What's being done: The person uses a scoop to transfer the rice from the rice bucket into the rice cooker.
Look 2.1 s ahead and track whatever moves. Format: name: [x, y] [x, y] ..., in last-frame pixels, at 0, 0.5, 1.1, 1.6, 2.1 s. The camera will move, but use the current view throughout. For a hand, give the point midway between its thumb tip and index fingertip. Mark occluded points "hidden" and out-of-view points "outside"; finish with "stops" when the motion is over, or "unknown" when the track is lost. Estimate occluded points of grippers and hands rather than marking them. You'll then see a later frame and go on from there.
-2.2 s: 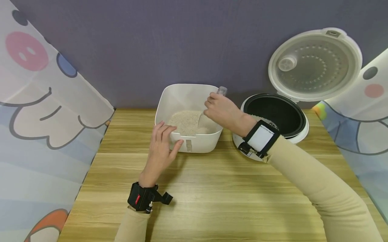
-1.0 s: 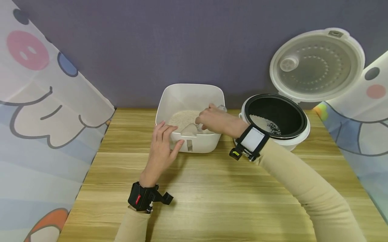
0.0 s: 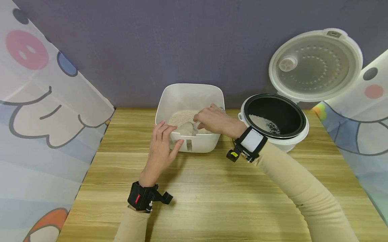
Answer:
clear plastic scoop: [193, 126] [193, 125] [193, 122] [196, 116] [204, 111]
right hand: [195, 127] [196, 122] [201, 118] [206, 112] [217, 108]

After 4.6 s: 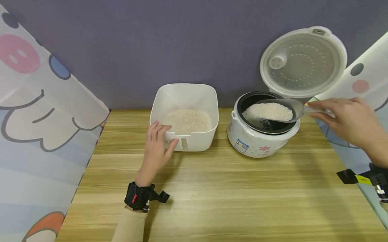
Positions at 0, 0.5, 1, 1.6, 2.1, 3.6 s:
clear plastic scoop: [290, 110] [291, 103] [292, 100] [290, 101] [289, 101] [242, 85]
right hand: [316, 107] [318, 101] [320, 97] [317, 103] [317, 102] [263, 78]

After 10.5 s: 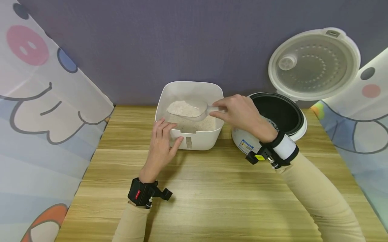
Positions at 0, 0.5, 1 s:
clear plastic scoop: [199, 110] [210, 108] [235, 104]
right hand: [212, 110] [226, 108] [253, 107]

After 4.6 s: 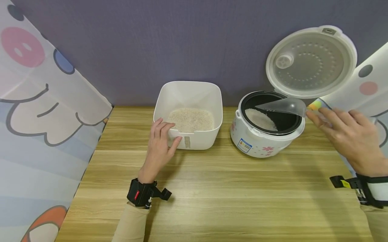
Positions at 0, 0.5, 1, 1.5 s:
clear plastic scoop: [293, 107] [297, 99] [266, 93] [227, 97]
right hand: [323, 110] [325, 102] [289, 97] [245, 94]

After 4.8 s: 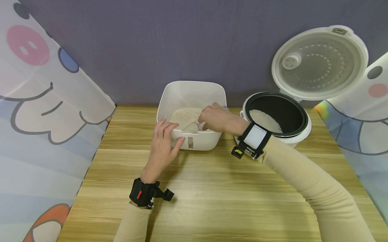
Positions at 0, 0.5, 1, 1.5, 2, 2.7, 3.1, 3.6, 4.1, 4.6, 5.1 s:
clear plastic scoop: [199, 124] [195, 124] [194, 124] [195, 123] [196, 123] [196, 121] [197, 117] [201, 114] [212, 108] [240, 105] [269, 109]
right hand: [202, 130] [197, 128] [196, 124] [198, 123] [200, 121] [203, 118] [207, 115] [213, 112] [228, 108] [259, 106] [290, 112]

